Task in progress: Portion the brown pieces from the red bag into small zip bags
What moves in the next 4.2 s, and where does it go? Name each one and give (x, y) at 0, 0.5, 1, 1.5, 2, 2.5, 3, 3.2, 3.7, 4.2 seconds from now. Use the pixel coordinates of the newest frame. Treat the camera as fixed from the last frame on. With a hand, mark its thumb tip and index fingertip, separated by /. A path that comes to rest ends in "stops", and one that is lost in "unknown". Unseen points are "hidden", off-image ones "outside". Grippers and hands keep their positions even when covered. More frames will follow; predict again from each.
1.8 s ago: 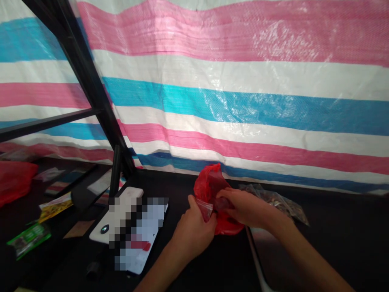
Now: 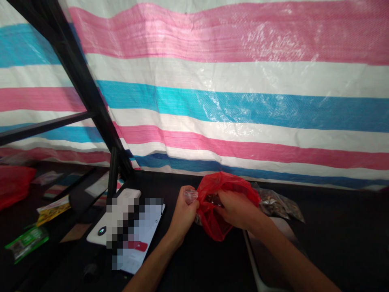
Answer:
red plastic bag: (224, 203) (221, 201) (223, 198) (223, 198) (223, 198) (222, 198) (222, 197) (222, 197) (220, 197) (218, 196)
small clear zip bag: (192, 200) (190, 197) (198, 201) (200, 203) (193, 201) (189, 201) (186, 196) (187, 194) (187, 199) (183, 196)
small clear plastic scoop cup: (213, 199) (210, 196) (207, 193) (203, 196) (217, 193) (211, 199) (215, 196) (213, 197) stops
left hand: (201, 202)/(195, 190) (197, 203)/(195, 190) (204, 203)/(200, 196) (210, 203)/(203, 195) (200, 197)/(191, 197) (196, 203)/(192, 194) (195, 196)/(190, 190) (195, 197)/(191, 190) (194, 192)/(189, 186) (191, 191)/(186, 185)

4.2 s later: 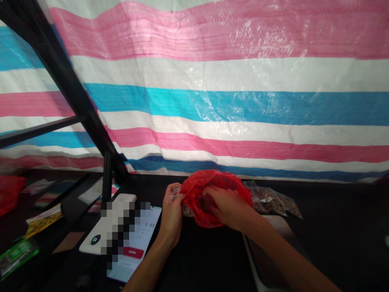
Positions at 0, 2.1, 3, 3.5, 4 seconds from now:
small clear zip bag: (179, 198) (177, 201) (182, 201) (184, 205) (180, 204)
small clear plastic scoop cup: (208, 200) hidden (210, 201) (211, 201) (218, 201)
left hand: (187, 192)/(182, 186) (187, 202)/(184, 199) (189, 201)/(187, 192) (189, 203)/(188, 195) (188, 206)/(187, 199)
right hand: (214, 207)/(205, 199) (218, 206)/(212, 203) (215, 210)/(212, 210) (215, 209)/(217, 214) (220, 202)/(216, 196)

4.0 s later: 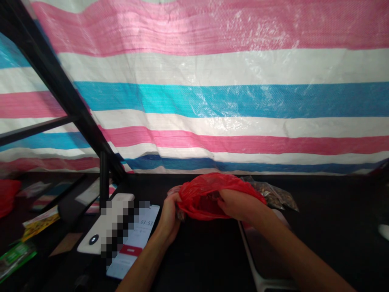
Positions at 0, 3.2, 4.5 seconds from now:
red plastic bag: (216, 196) (214, 206) (217, 214)
small clear zip bag: (177, 201) (178, 197) (191, 199)
small clear plastic scoop cup: (215, 197) (212, 200) (211, 191)
left hand: (184, 203)/(184, 196) (186, 198)/(181, 192) (199, 196)/(193, 195)
right hand: (217, 198)/(213, 192) (211, 206)/(211, 213) (216, 194)/(202, 193)

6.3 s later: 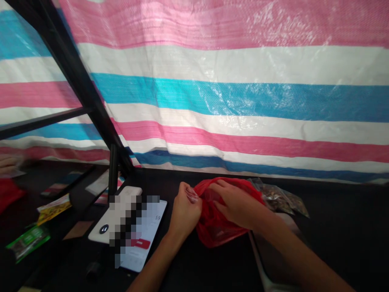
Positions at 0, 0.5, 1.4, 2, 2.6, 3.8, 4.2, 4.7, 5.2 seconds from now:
red plastic bag: (224, 211) (227, 208) (232, 213) (234, 212) (234, 212) (221, 202) stops
small clear zip bag: (192, 195) (189, 192) (193, 195) (192, 193) (192, 194) (195, 196) (201, 199) (192, 194) (186, 195)
small clear plastic scoop cup: (218, 202) (216, 198) hidden hidden hidden (211, 195) (202, 195) (226, 188) (219, 192)
left hand: (196, 201)/(193, 193) (199, 203)/(192, 195) (201, 202)/(195, 195) (201, 202)/(195, 194) (202, 202)/(197, 193) (205, 195)/(201, 190) (209, 197)/(206, 185) (196, 194)/(195, 184) (197, 186)/(185, 177)

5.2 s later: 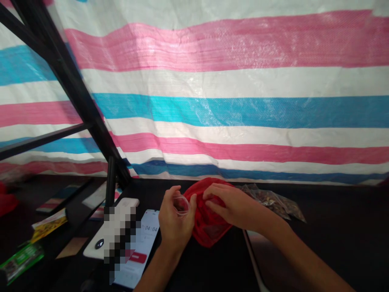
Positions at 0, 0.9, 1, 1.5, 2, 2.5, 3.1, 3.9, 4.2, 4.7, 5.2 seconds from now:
red plastic bag: (210, 213) (210, 213) (210, 213) (210, 213) (210, 213) (210, 213) (210, 213) (215, 210) (208, 208) (210, 226) (206, 219)
small clear zip bag: (181, 205) (188, 206) (188, 206) (197, 206) (198, 208) (199, 207) (198, 205) (267, 226) (267, 254) stops
small clear plastic scoop cup: (213, 200) hidden hidden hidden hidden hidden hidden hidden hidden hidden (204, 217)
left hand: (192, 195)/(180, 186) (194, 206)/(188, 187) (196, 205)/(189, 187) (192, 192)/(194, 195) (194, 194)/(196, 197) (195, 195)/(197, 197) (196, 195)/(198, 197) (201, 219)/(195, 193) (191, 207)/(185, 189) (200, 221)/(214, 203) (200, 219)/(204, 195)
right hand: (208, 205)/(203, 203) (199, 211)/(194, 206) (200, 206)/(195, 206) (203, 190)/(201, 182) (205, 191)/(203, 185) (203, 191)/(203, 183) (201, 193)/(199, 178) (265, 195)/(265, 187) (252, 217)/(246, 204) (217, 239)/(201, 206) (214, 231)/(202, 218)

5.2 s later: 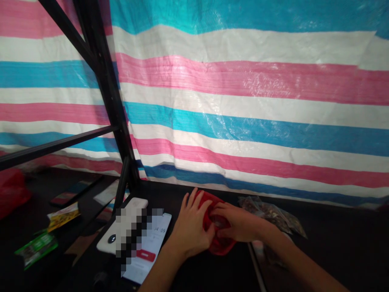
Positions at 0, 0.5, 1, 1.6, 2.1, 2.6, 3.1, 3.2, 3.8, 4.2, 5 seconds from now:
red plastic bag: (216, 223) (217, 226) (218, 222) (214, 215) stops
small clear zip bag: (274, 258) (274, 258) (274, 258) (274, 258) (274, 258) (277, 245) (245, 227) (239, 226) (241, 228) (226, 212) (215, 198)
left hand: (208, 223)/(212, 202) (205, 239)/(204, 206) (209, 214)/(207, 203) (216, 221)/(225, 221) (222, 234)/(234, 235) (233, 242)/(243, 240) (229, 229)/(234, 225) (229, 232)/(229, 219) (237, 232)/(238, 246) (225, 215)/(227, 227) (206, 198)/(211, 208)
right hand: (221, 237)/(209, 224) (238, 259)/(210, 212) (236, 199)/(229, 190) (255, 205)/(250, 199) (263, 223)/(260, 225) (265, 223)/(267, 230) (246, 226)/(242, 212) (246, 226)/(243, 212) (241, 238)/(241, 223) (227, 223)/(227, 226) (221, 194)/(218, 193)

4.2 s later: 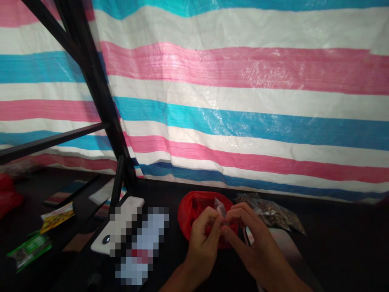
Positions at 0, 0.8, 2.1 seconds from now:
small clear zip bag: (220, 214) (210, 199) (178, 196)
left hand: (221, 215)/(223, 226) (202, 197)/(207, 206) (176, 200)/(179, 186)
right hand: (223, 223)/(223, 226) (217, 193)/(214, 191) (215, 206)/(212, 204)

